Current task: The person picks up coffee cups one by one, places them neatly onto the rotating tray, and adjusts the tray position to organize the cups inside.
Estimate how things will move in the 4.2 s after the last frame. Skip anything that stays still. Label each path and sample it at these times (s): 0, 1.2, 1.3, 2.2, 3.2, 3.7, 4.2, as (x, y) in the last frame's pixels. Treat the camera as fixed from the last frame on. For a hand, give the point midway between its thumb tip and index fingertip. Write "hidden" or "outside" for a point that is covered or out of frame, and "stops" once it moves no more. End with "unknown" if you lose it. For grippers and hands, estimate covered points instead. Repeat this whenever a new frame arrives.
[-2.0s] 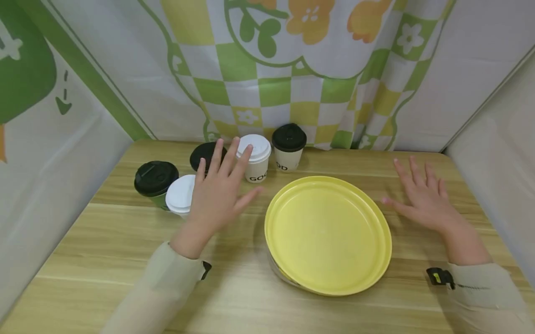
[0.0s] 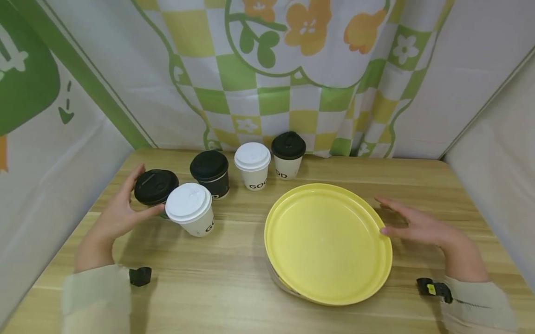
green coffee cup with black lid: (157, 192) (160, 191) (160, 191) (155, 189) (142, 177) (138, 168) (146, 158)
left hand: (150, 184) (152, 187) (152, 187) (149, 184) (136, 173) (132, 165) (139, 156)

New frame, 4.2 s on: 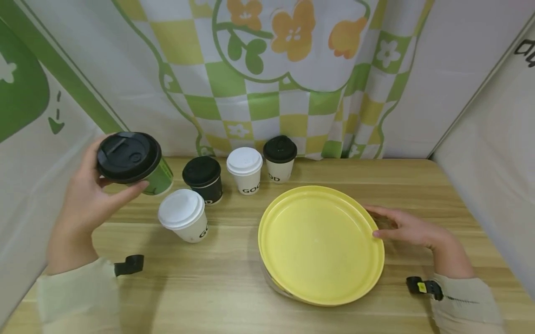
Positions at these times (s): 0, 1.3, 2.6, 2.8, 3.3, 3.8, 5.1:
green coffee cup with black lid: (135, 164) (244, 185) (316, 238) (322, 247) (330, 261) (329, 263) (326, 266)
left hand: (130, 163) (237, 183) (306, 232) (312, 242) (318, 255) (318, 258) (311, 254)

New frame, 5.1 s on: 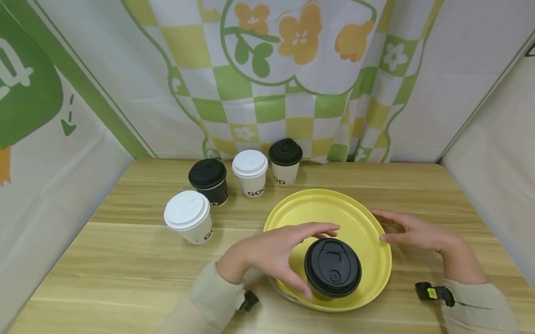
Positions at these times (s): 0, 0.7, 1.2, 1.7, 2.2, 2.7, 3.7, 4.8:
left hand: (316, 257) (284, 215) (243, 198) (205, 186) (182, 183) (180, 192) (181, 206) (186, 208)

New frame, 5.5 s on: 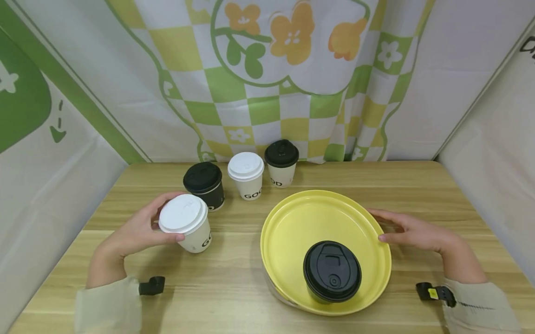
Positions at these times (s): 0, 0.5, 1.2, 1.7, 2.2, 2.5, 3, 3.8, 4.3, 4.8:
white coffee cup with white lid: (186, 223) (190, 222) (198, 216) (216, 214) (232, 214) (240, 216) (253, 221) (272, 231) (292, 248) (303, 260)
left hand: (181, 213) (184, 213) (190, 210) (207, 207) (223, 208) (232, 210) (245, 216) (265, 225) (285, 242) (295, 256)
right hand: (359, 222) (360, 222) (357, 218) (351, 211) (357, 209) (372, 216) (372, 231) (367, 226) (364, 222) (363, 219)

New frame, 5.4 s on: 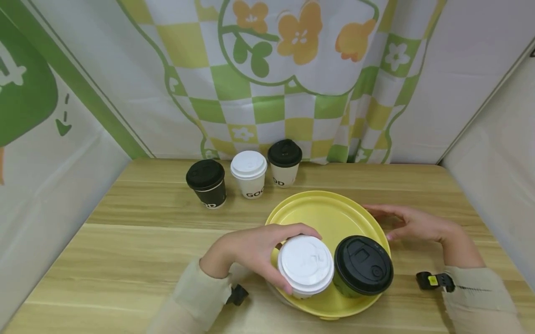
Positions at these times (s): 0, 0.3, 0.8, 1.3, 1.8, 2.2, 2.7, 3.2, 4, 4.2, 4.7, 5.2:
left hand: (298, 263) (299, 263) (299, 261) (277, 226) (214, 179) (203, 168) (196, 166) (200, 171) (203, 175) (203, 175) (200, 176) (199, 176)

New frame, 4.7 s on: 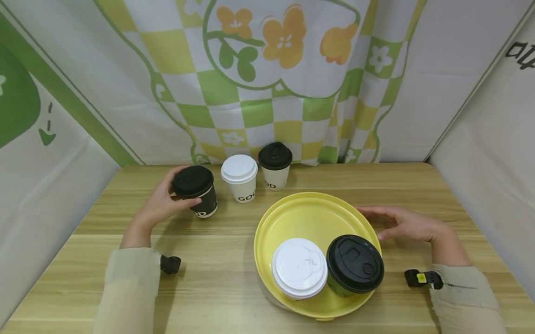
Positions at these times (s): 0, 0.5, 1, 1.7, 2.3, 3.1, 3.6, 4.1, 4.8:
black coffee cup with black lid: (196, 191) (194, 191) (197, 194) (207, 200) (216, 202) stops
left hand: (190, 181) (189, 182) (192, 186) (202, 191) (209, 195) stops
right hand: (356, 221) (356, 221) (355, 221) (354, 219) (353, 214) (364, 222) (357, 224) (355, 221) (347, 210)

